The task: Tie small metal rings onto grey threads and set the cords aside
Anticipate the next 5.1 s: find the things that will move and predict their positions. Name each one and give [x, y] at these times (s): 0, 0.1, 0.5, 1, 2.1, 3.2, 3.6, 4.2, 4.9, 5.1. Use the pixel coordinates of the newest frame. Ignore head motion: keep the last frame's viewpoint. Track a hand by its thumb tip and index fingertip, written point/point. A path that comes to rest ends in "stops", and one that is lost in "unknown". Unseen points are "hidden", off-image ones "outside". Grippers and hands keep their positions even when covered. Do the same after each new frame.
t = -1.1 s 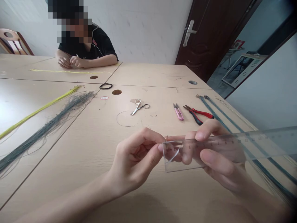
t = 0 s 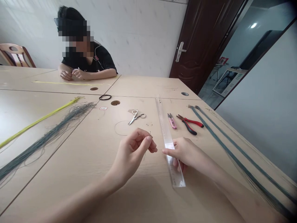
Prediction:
small metal ring with short grey thread: [151, 135] [151, 135] [158, 146] [164, 150] [168, 161] [171, 164] [171, 166] stops
left hand: [150, 137]/[151, 145] [151, 137]/[152, 145] [156, 147]/[157, 153] [163, 150]/[162, 157] [164, 163]/[168, 167] [166, 168]/[171, 172] [167, 170]/[170, 173] stops
right hand: [163, 150]/[170, 156] [164, 150]/[171, 156] [166, 140]/[171, 149] [168, 151]/[169, 156] [171, 165]/[173, 166] [171, 163]/[177, 172] [171, 167]/[176, 172] stops

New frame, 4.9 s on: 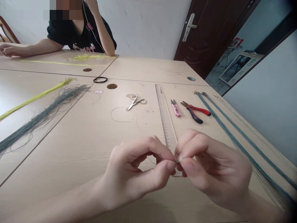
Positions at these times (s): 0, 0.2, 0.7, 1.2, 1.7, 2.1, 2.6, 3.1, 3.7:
right hand: [178, 164]/[187, 173] [178, 162]/[186, 171] [179, 162]/[187, 172] [179, 163]/[187, 174] [182, 160]/[186, 174] [181, 154]/[185, 179] [182, 156]/[183, 178] [180, 161]/[189, 179] [180, 160]/[189, 179]

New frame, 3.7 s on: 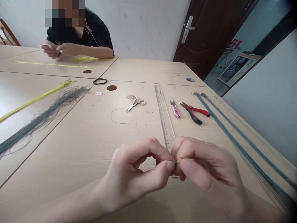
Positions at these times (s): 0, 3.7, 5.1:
left hand: [168, 165]/[174, 175] outside [86, 100]/[81, 92]
right hand: [179, 161]/[188, 180] [157, 114]/[156, 115] [158, 113]/[155, 115]

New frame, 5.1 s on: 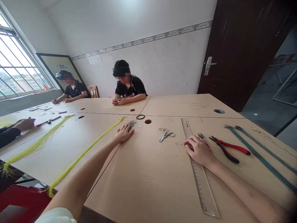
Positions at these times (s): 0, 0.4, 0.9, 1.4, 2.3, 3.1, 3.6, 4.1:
long single grey thread: hidden hidden hidden hidden hidden hidden [167, 175] [123, 179]
left hand: [134, 130]/[131, 124] [135, 128]/[132, 123] [126, 119]/[124, 118] [128, 119]/[127, 118] [120, 92]/[118, 93] unknown

